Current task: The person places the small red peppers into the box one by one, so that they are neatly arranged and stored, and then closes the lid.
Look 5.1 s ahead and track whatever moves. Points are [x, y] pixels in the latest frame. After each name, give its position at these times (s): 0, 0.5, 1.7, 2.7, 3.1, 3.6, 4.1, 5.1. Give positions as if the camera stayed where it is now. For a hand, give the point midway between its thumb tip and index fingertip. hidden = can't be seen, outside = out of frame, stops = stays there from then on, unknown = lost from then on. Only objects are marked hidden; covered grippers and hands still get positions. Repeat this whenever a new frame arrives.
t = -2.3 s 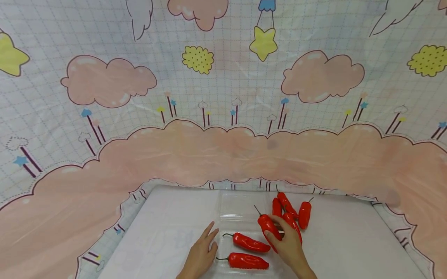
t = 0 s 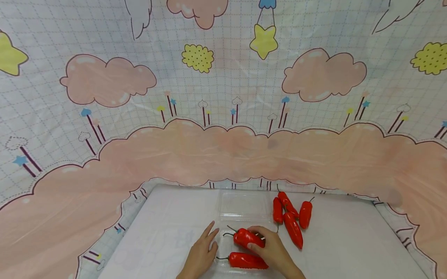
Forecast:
red pepper with hooked stem: [248, 243] hidden hidden [249, 234] stops
right hand: [242, 239] [241, 243] [241, 244] [239, 246] [239, 246] [239, 243] [240, 239] [246, 230]

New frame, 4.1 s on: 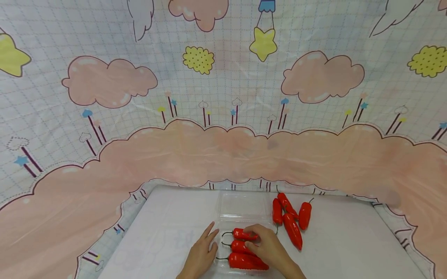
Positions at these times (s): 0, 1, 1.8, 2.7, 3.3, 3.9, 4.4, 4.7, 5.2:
right hand: [239, 240] [246, 231] [255, 224] [265, 222] [272, 222] [279, 221] [283, 221] [285, 222] [286, 225]

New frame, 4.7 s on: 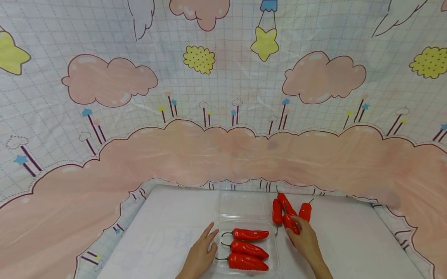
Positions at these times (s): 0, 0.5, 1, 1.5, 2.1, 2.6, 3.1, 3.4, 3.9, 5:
long red pepper: [291, 229] [291, 231] [291, 231] [290, 231] [290, 228] [289, 225] [287, 224] [284, 224] [279, 223] [270, 225]
right hand: [285, 223] [286, 226] [287, 227] [288, 227] [288, 224] [287, 221] [284, 219] [281, 219] [275, 218] [266, 219]

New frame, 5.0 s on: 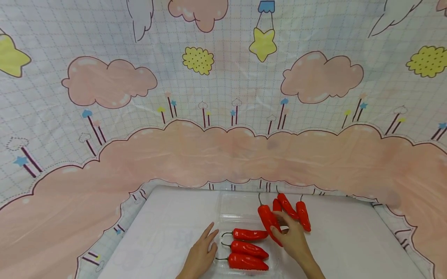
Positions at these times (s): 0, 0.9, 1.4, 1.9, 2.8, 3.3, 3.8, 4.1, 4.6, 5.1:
long red pepper: [270, 224] [259, 226] [255, 228] [252, 231] [249, 234] [249, 235] stops
right hand: [266, 219] [255, 226] [251, 229] [248, 233] [245, 236] [244, 237] stops

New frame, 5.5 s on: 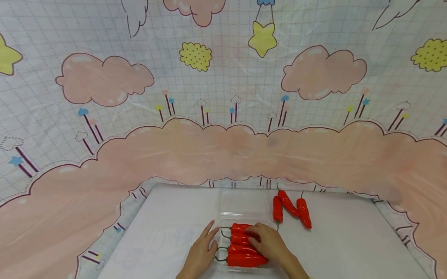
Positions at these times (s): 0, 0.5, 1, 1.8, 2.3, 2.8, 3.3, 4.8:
right hand: [242, 237] [244, 231] [245, 228] [255, 220] [262, 217] [272, 213] [285, 209] [298, 204]

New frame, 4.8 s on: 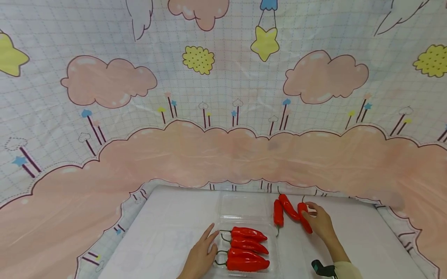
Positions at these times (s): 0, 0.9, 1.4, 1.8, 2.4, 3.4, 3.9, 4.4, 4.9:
red pepper: [305, 217] [305, 217] [305, 213] [306, 213] [308, 212] [301, 211] [296, 211] [292, 214] [286, 216]
right hand: [299, 208] [299, 210] [301, 211] [302, 212] [304, 210] [298, 209] [294, 210] [288, 212] [282, 215]

